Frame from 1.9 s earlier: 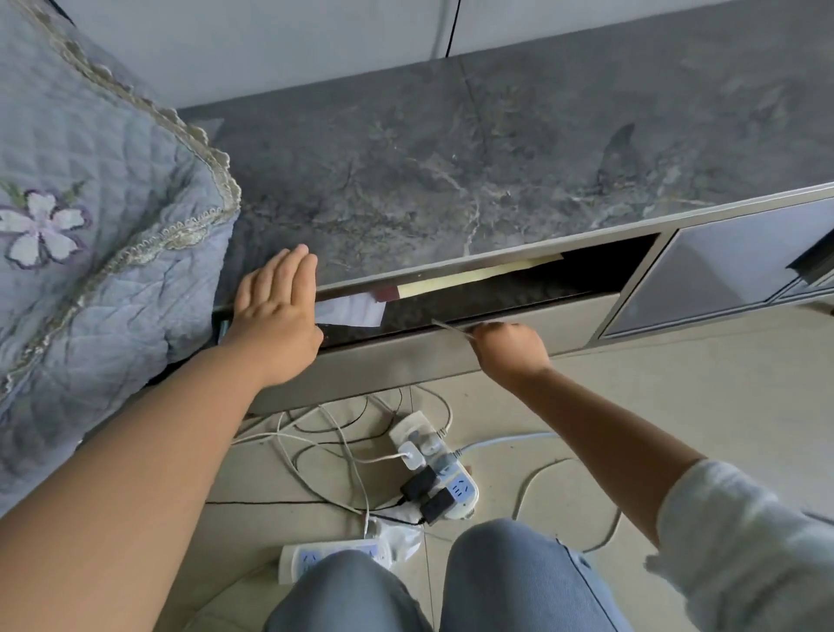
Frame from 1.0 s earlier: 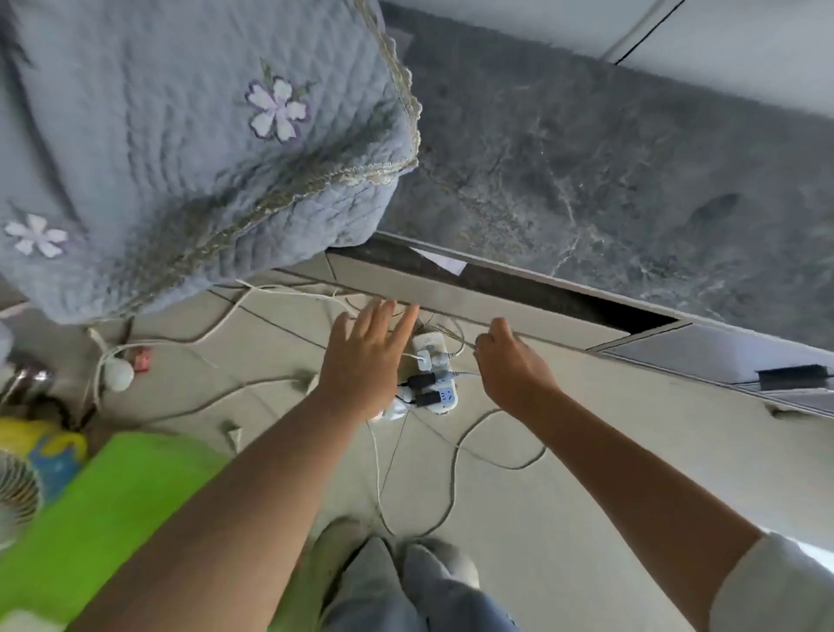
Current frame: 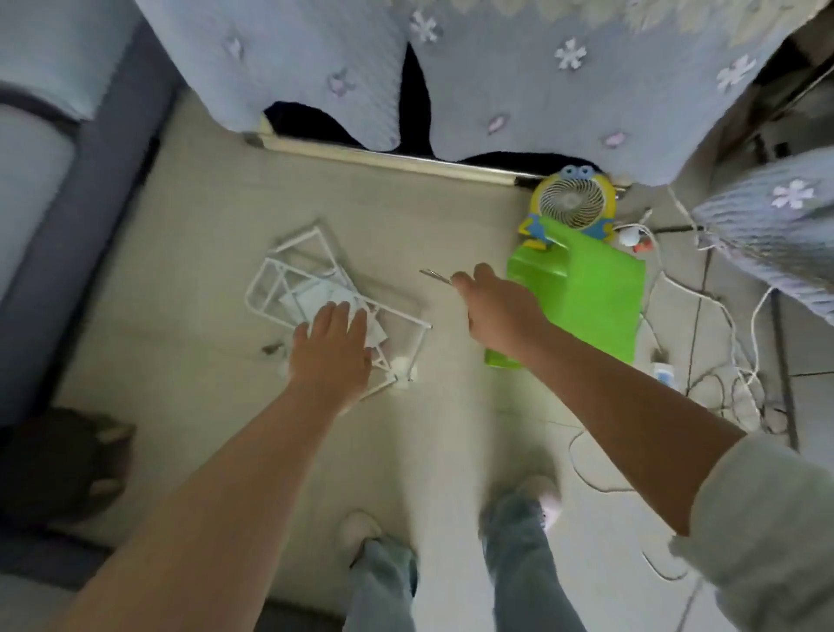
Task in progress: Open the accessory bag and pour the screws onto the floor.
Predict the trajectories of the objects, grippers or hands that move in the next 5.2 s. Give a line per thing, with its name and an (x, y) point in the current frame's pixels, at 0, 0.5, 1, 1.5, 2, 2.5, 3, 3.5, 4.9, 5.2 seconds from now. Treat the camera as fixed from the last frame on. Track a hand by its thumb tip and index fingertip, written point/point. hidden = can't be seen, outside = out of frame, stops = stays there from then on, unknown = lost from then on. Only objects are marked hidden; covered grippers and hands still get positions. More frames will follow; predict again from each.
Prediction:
pair of thin screwdrivers: (443, 279) (95, 337) outside outside (123, 173) (190, 220) (144, 316) (216, 369) (212, 360) (212, 360)
white metal ladder-like frame: (336, 301) (336, 301) (336, 301) (336, 301) (336, 301) (336, 301) (336, 301) (336, 301) (336, 301) (316, 317)
left hand: (369, 338)/(359, 295) outside outside outside (48, 171)/(54, 156) (181, 178)/(201, 183) (193, 259)/(207, 267) (275, 317)/(289, 320) (280, 306)/(292, 309) (303, 284)/(317, 287)
right hand: (477, 303)/(456, 276) (118, 342)/(125, 326) outside outside/(4, 213) (128, 195)/(141, 196) (176, 241)/(191, 244) (132, 319)/(138, 324) (201, 367)/(212, 372) (238, 355)/(246, 362) (265, 330)/(276, 332)

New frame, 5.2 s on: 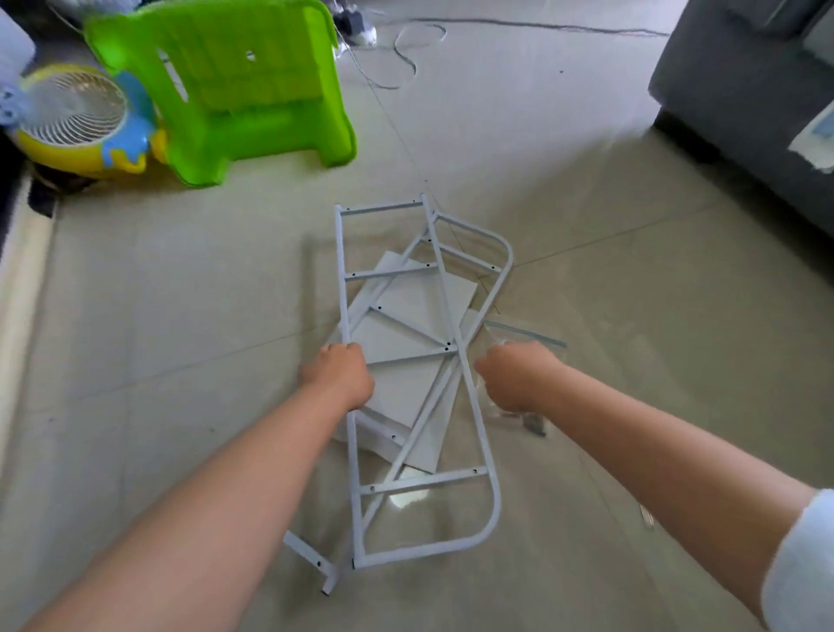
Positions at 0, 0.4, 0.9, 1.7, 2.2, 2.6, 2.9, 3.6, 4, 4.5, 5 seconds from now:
white metal ladder-like frame: (407, 357) (390, 359) (375, 372) (382, 375) (385, 369) (392, 301) (427, 248) (545, 239) (572, 242) (575, 249) (580, 238)
white metal ladder-like frame: (395, 352) (395, 352) (395, 352) (378, 396) (378, 390) (391, 330) (425, 277) (542, 261) (579, 260) (581, 267) (587, 254)
stack of white shelf boards: (404, 358) (404, 358) (404, 358) (404, 358) (404, 358) (404, 358) (404, 358) (404, 358) (404, 358) (404, 358) (410, 334)
left hand: (357, 368)/(350, 352) (351, 371)/(323, 363) (329, 421)/(299, 386) (285, 410)/(287, 403) (299, 399)/(295, 402) (318, 341)/(319, 349) (348, 303)/(344, 294) (487, 272)/(483, 267) (548, 285)/(541, 280) (550, 272)/(529, 273) (393, 288)/(370, 275)
right hand: (495, 368)/(482, 363) (445, 351)/(446, 344) (436, 443)/(436, 452) (440, 390)/(437, 398) (446, 362)/(445, 374) (433, 305)/(443, 311) (468, 291)/(484, 266) (595, 262)/(599, 256) (629, 260)/(626, 253) (631, 266)/(633, 257) (476, 266)/(473, 271)

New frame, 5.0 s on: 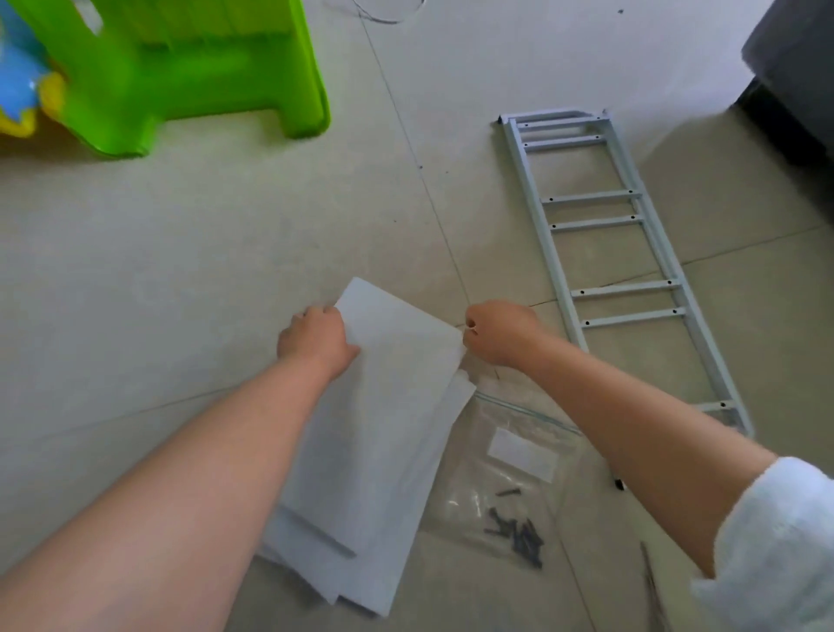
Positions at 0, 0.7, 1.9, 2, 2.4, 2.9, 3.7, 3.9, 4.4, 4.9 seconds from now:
stack of white shelf boards: (369, 424) (331, 435) (348, 476) (350, 475) (348, 482) (264, 358) (199, 241) (243, 241) (246, 258) (271, 281)
left hand: (356, 341)/(328, 316) (286, 394)/(289, 386) (332, 401)/(319, 396) (338, 387)/(323, 386) (336, 386)/(322, 386) (290, 252)/(261, 254) (203, 124)/(229, 130) (210, 159)/(218, 133) (270, 243)/(230, 180) (251, 237)/(228, 213)
right hand: (472, 322)/(469, 321) (434, 346)/(456, 329) (443, 369)/(451, 378) (446, 369)/(460, 379) (431, 369)/(450, 379) (397, 219)/(401, 240) (412, 124)/(391, 147) (428, 140)/(409, 154) (387, 188)/(410, 142) (429, 216)/(406, 214)

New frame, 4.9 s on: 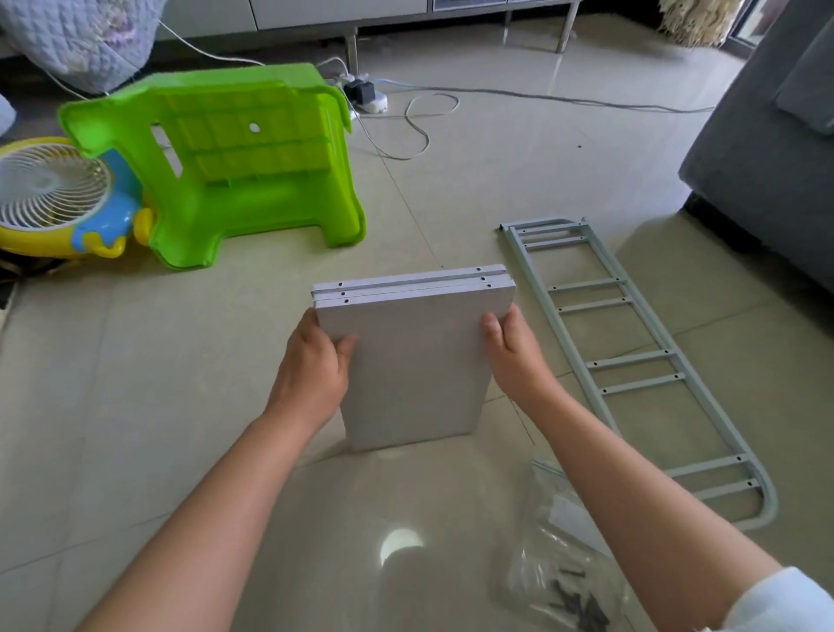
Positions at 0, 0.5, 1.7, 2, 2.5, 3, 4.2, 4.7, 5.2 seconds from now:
stack of white shelf boards: (414, 361) (460, 345) (502, 395) (492, 391) (497, 358) (499, 319) stops
clear zip bag of screws: (571, 554) (571, 554) (571, 554) (571, 554) (571, 554) (571, 554) (593, 545) (574, 469) (619, 516)
left hand: (346, 330)/(323, 311) (399, 298)/(372, 300) (502, 489)/(454, 405) (490, 500)/(474, 424) (476, 450)/(466, 395) (460, 397)/(450, 368) (546, 487)/(530, 461) (545, 411)/(532, 415) (631, 435)/(616, 441)
right hand: (487, 308)/(469, 307) (513, 267)/(529, 288) (504, 337)/(501, 327) (536, 501)/(495, 433) (535, 426)/(506, 394) (555, 379)/(526, 349) (586, 469)/(586, 472) (603, 456)/(592, 449) outside

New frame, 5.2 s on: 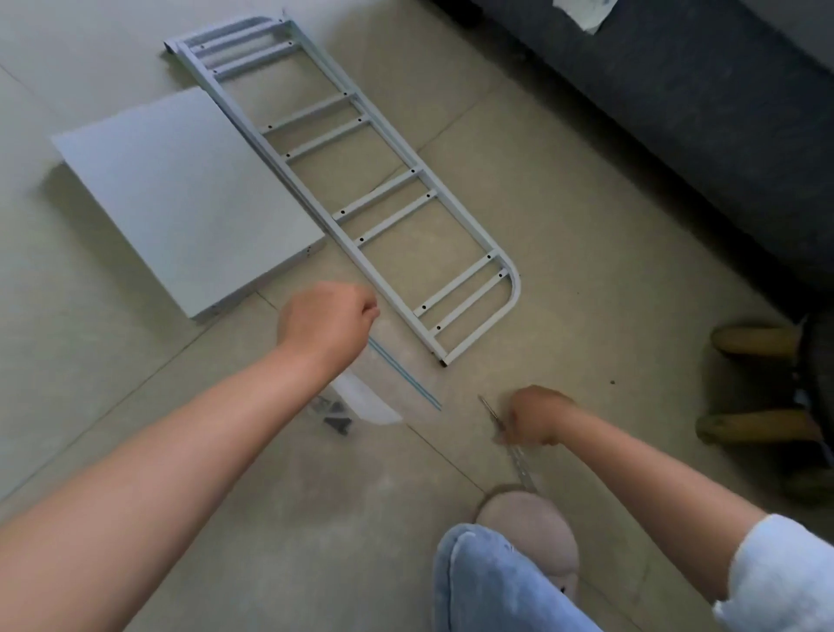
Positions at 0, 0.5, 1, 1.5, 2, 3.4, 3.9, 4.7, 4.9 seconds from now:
pair of thin screwdrivers: (511, 443) (489, 392) (344, 330) (221, 329) (116, 361) stops
clear zip bag of screws: (362, 388) (361, 381) (276, 378) (53, 431) outside outside outside outside outside
left hand: (373, 288)/(368, 297) (380, 315)/(360, 297) (187, 356)/(185, 376) (43, 359)/outside outside outside outside outside outside
right hand: (498, 437)/(522, 436) (498, 394)/(494, 391) (371, 338)/(364, 332) (276, 326)/(262, 321) (164, 278)/(162, 289) outside outside outside outside

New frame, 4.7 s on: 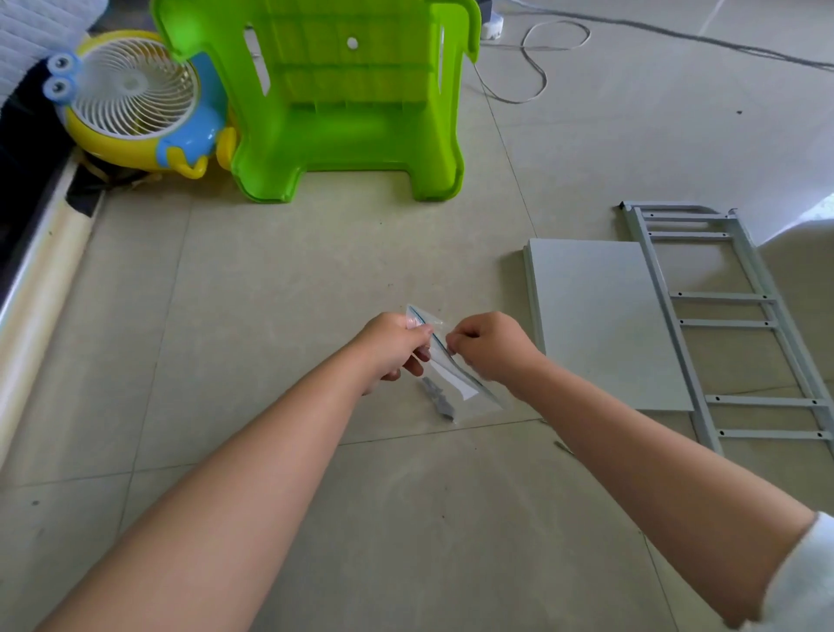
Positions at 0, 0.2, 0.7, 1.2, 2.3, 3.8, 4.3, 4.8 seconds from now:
clear zip bag of screws: (450, 375) (442, 381) (444, 381) (448, 378) (456, 379) (454, 384) (459, 385) (490, 394)
left hand: (428, 325)/(426, 346) (417, 341)/(416, 364) (403, 337)/(411, 353) (409, 348)/(413, 365) (410, 341)/(409, 359) (398, 385)/(394, 378) (404, 421)/(406, 420) (446, 404)/(455, 411)
right hand: (454, 335)/(448, 353) (449, 345)/(448, 368) (424, 357)/(417, 360) (446, 339)/(452, 357) (462, 359)/(482, 365) (534, 381)/(530, 389) (478, 460)/(480, 459) (540, 428)/(533, 438)

